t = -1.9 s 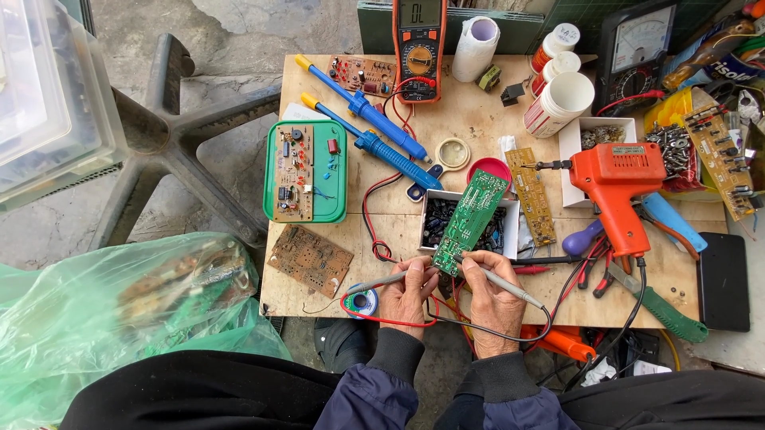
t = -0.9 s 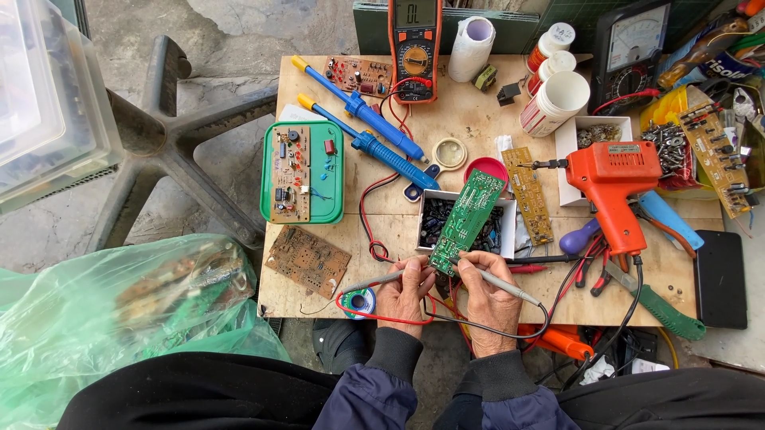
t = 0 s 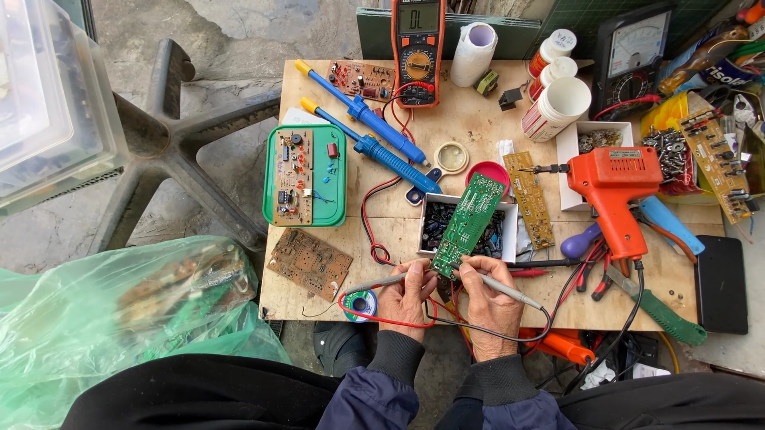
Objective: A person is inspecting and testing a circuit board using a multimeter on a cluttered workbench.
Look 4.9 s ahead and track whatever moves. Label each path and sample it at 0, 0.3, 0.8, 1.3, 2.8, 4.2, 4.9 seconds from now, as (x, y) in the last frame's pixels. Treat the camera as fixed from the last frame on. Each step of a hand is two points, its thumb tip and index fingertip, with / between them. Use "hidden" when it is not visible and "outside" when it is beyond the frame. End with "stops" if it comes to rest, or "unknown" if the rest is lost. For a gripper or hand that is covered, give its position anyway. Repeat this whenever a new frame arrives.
grey test probe with black lead: (503, 288) (503, 288) (503, 286) (502, 286) (500, 286) (486, 288) (488, 287)

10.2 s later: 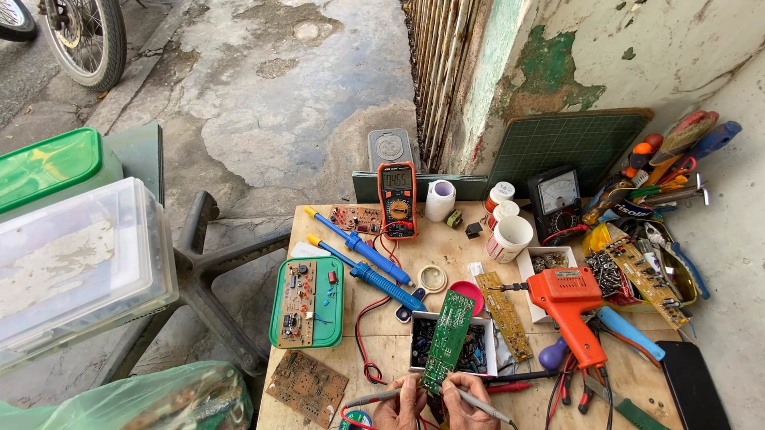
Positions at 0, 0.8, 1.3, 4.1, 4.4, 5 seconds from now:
grey test probe with red lead: (375, 397) (376, 395) (377, 396) (402, 395) (331, 402) (362, 400)
grey test probe with black lead: (480, 405) (480, 403) (481, 404) hidden (419, 380) (485, 386)
left hand: (409, 378)/(418, 377) (410, 377)/(419, 376) (411, 377)/(420, 376) (385, 387)/(401, 389) (366, 366)/(382, 364) (398, 386)/(400, 369)
right hand: (447, 382)/(447, 379) (447, 382)/(448, 378) (447, 381)/(446, 377) (394, 202)/(395, 215) (414, 328)/(401, 304) (460, 378)/(454, 364)

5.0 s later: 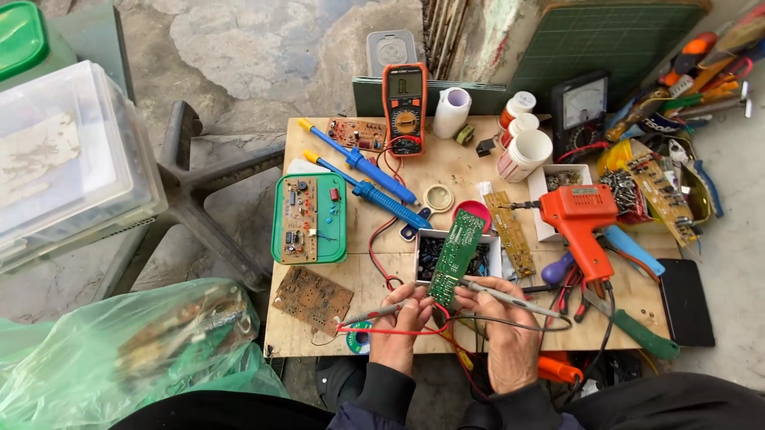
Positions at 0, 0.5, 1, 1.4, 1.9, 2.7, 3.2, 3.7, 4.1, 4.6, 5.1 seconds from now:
grey test probe with black lead: (508, 299) (489, 309) (480, 310) (481, 307) stops
right hand: (483, 292)/(475, 279) (455, 298)/(451, 287) (450, 298)/(445, 288) stops

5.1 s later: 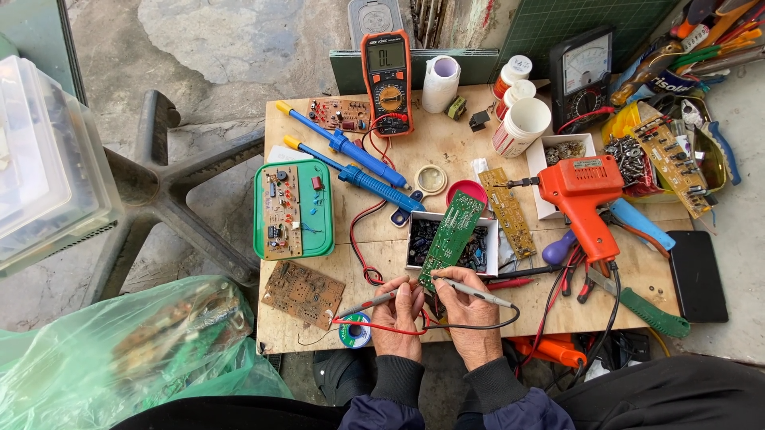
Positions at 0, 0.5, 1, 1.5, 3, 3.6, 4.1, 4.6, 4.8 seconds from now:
grey test probe with red lead: (372, 302) (372, 303) (376, 303) (378, 300) (377, 300) (376, 299) (363, 279) stops
grey test probe with black lead: (476, 291) (476, 292) (474, 291) (475, 290) (476, 289) (478, 287) (476, 275) stops
left hand: (403, 288)/(408, 282) (403, 288)/(407, 282) (405, 286)/(411, 280) (406, 284)/(411, 278) (406, 282)/(409, 277) (404, 282)/(407, 275) (395, 265)/(401, 261) stops
right hand: (439, 282)/(435, 277) (438, 283)/(434, 277) (439, 279)/(435, 277) (438, 279)/(434, 275) (437, 278)/(436, 275) (439, 276)/(438, 273) (435, 262)/(435, 257) stops

